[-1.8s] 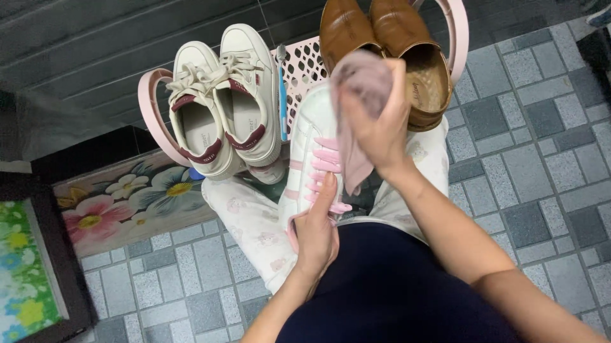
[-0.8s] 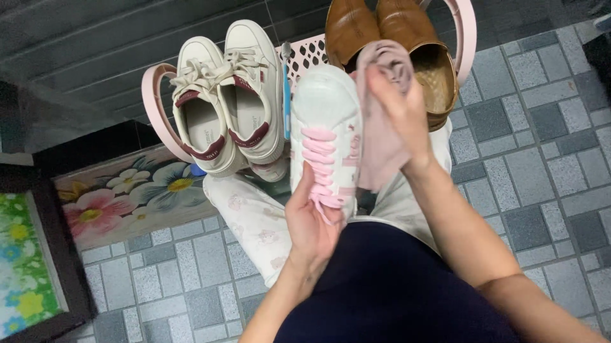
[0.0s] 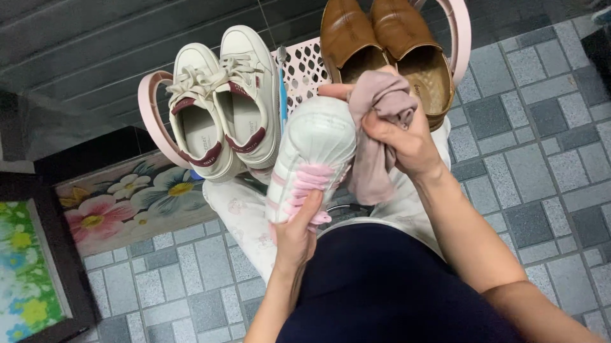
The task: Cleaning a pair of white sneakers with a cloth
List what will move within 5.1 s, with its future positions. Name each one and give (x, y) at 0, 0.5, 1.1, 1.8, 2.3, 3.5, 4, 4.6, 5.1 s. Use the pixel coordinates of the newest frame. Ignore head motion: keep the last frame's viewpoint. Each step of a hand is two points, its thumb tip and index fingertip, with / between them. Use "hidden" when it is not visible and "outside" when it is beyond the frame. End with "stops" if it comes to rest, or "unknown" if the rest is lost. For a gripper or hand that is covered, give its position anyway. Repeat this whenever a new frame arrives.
white sneaker with pink laces: (311, 160) (286, 174) (283, 178) (285, 173) (279, 200) (281, 178) (289, 154) (318, 141) (324, 138)
dusty pink cloth: (379, 124) (391, 134) (350, 133) (348, 153) (307, 177) (320, 166) (364, 135) (338, 150) (349, 98)
left hand: (317, 194)/(308, 169) (323, 198)/(324, 176) (317, 180)/(318, 159) (329, 180)/(315, 153) (328, 204)/(326, 178) (316, 185)/(316, 175) (281, 173)/(286, 159) (299, 148)/(315, 131) (293, 143)/(308, 126)
right hand: (366, 119)/(365, 111) (392, 129)/(367, 109) (337, 127)/(369, 92) (335, 159)/(353, 118) (304, 201)/(284, 158) (327, 164)/(309, 129) (368, 137)/(366, 97) (346, 160)/(332, 126) (345, 106)/(352, 64)

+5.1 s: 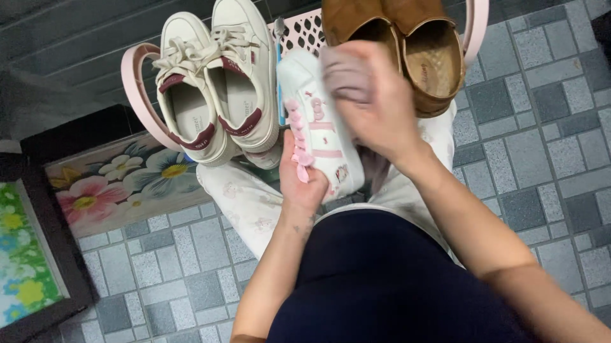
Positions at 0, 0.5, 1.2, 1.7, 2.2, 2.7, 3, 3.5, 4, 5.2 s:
white sneaker with pink laces: (320, 126) (317, 121) (320, 107) (322, 112) (316, 103) (316, 107) (317, 110) (313, 102) stops
dusty pink cloth: (349, 84) (353, 153) (368, 81) (299, 29) (349, 124) (320, 72) (295, 34) (341, 141) (330, 115) (354, 149)
left hand: (287, 131)/(303, 113) (288, 128)/(301, 112) (297, 106)/(318, 97) (300, 101)/(315, 96) (302, 100)/(319, 94) (300, 102)/(315, 97) (296, 101)/(315, 98) (302, 104)/(320, 98) (299, 104)/(314, 98) (298, 102)/(314, 96)
right hand: (345, 93)/(354, 46) (354, 167)/(345, 135) (347, 89)/(363, 44) (291, 37)/(299, 6) (343, 136)/(348, 107) (314, 86)/(322, 51) (284, 38)/(293, 1) (334, 151)/(343, 121) (317, 112)/(327, 78) (342, 146)/(357, 120)

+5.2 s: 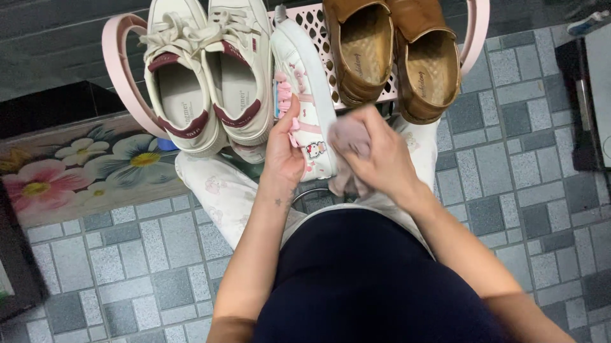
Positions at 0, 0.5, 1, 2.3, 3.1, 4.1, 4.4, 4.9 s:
white sneaker with pink laces: (305, 100) (304, 100) (310, 103) (314, 96) (317, 101) stops
dusty pink cloth: (349, 148) (353, 155) (386, 152) (380, 173) (373, 178) (361, 191) stops
left hand: (293, 98)/(309, 94) (293, 98)/(306, 91) (317, 112)/(329, 102) (294, 106)/(312, 91) (323, 143)/(330, 130) (312, 150)/(319, 135) (317, 158)/(318, 141) (319, 153)/(319, 139)
right hand: (338, 145)/(354, 119) (342, 152)/(355, 130) (358, 158)/(374, 134) (384, 144)/(373, 139) (367, 152)/(357, 129) (355, 182)/(356, 139) stops

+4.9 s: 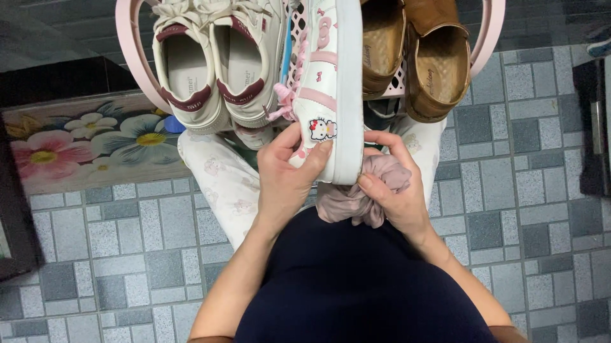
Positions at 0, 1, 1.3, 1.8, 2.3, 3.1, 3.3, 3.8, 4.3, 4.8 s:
white sneaker with pink laces: (330, 91) (327, 92) (317, 94) (300, 103) (325, 98) (317, 106) (315, 103) (315, 97) stops
dusty pink cloth: (365, 189) (366, 187) (374, 146) (373, 113) (338, 153) (343, 130) (346, 136) (349, 131) (339, 141) (352, 141)
left hand: (328, 144)/(330, 130) (323, 146)/(325, 132) (323, 153)/(317, 132) (280, 133)/(287, 122) (314, 166)/(302, 154) (319, 148)/(313, 146) (321, 149)/(317, 142) (319, 148)/(313, 148) (319, 150)/(319, 142) (319, 148)/(319, 139)
right hand: (361, 179)/(365, 136) (358, 183)/(363, 138) (362, 134)/(371, 86) (356, 96)/(380, 55) (313, 160)/(318, 122) (315, 123)/(332, 98) (319, 132)/(331, 108) (324, 114)/(338, 95) (318, 141)/(327, 115) (328, 139)/(340, 113)

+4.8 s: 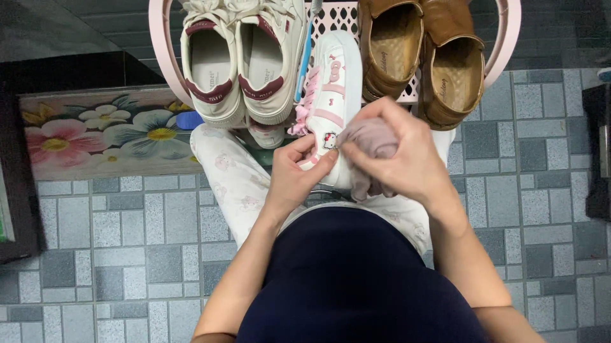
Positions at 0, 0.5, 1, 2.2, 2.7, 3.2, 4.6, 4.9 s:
white sneaker with pink laces: (332, 105) (332, 103) (331, 102) (326, 103) (332, 90) (332, 94) (331, 97) (339, 97)
dusty pink cloth: (370, 150) (359, 150) (384, 146) (357, 156) (423, 179) (376, 150) (431, 162) (424, 140)
left hand: (335, 155)/(336, 146) (338, 156)/(336, 151) (332, 149)/(333, 139) (323, 138)/(326, 132) (328, 123)/(328, 92) (332, 113)/(335, 123) (319, 116)/(336, 116) (330, 117)/(348, 119)
right hand: (347, 146)/(360, 122) (338, 142)/(352, 121) (361, 136)/(371, 117) (339, 153)/(353, 138) (417, 184)/(415, 149) (356, 151)/(380, 125) (455, 180)/(428, 124) (411, 155)/(436, 116)

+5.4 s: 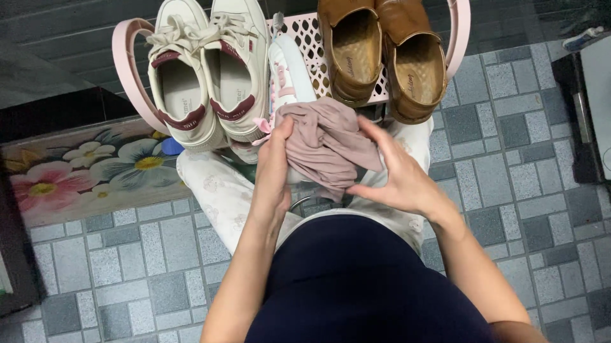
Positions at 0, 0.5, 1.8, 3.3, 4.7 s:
white sneaker with pink laces: (296, 100) (298, 100) (298, 109) (317, 114) (258, 114)
dusty pink cloth: (327, 145) (368, 139) (331, 157) (402, 96) (313, 102)
left hand: (285, 120)/(308, 116) (295, 121)/(315, 121) (298, 134)/(312, 131) (311, 104)/(314, 84) (215, 113)/(232, 94)
right hand: (350, 191)/(363, 117) (400, 146)/(390, 119) (317, 170)/(341, 136) (370, 104)/(441, 75) (295, 110)/(327, 74)

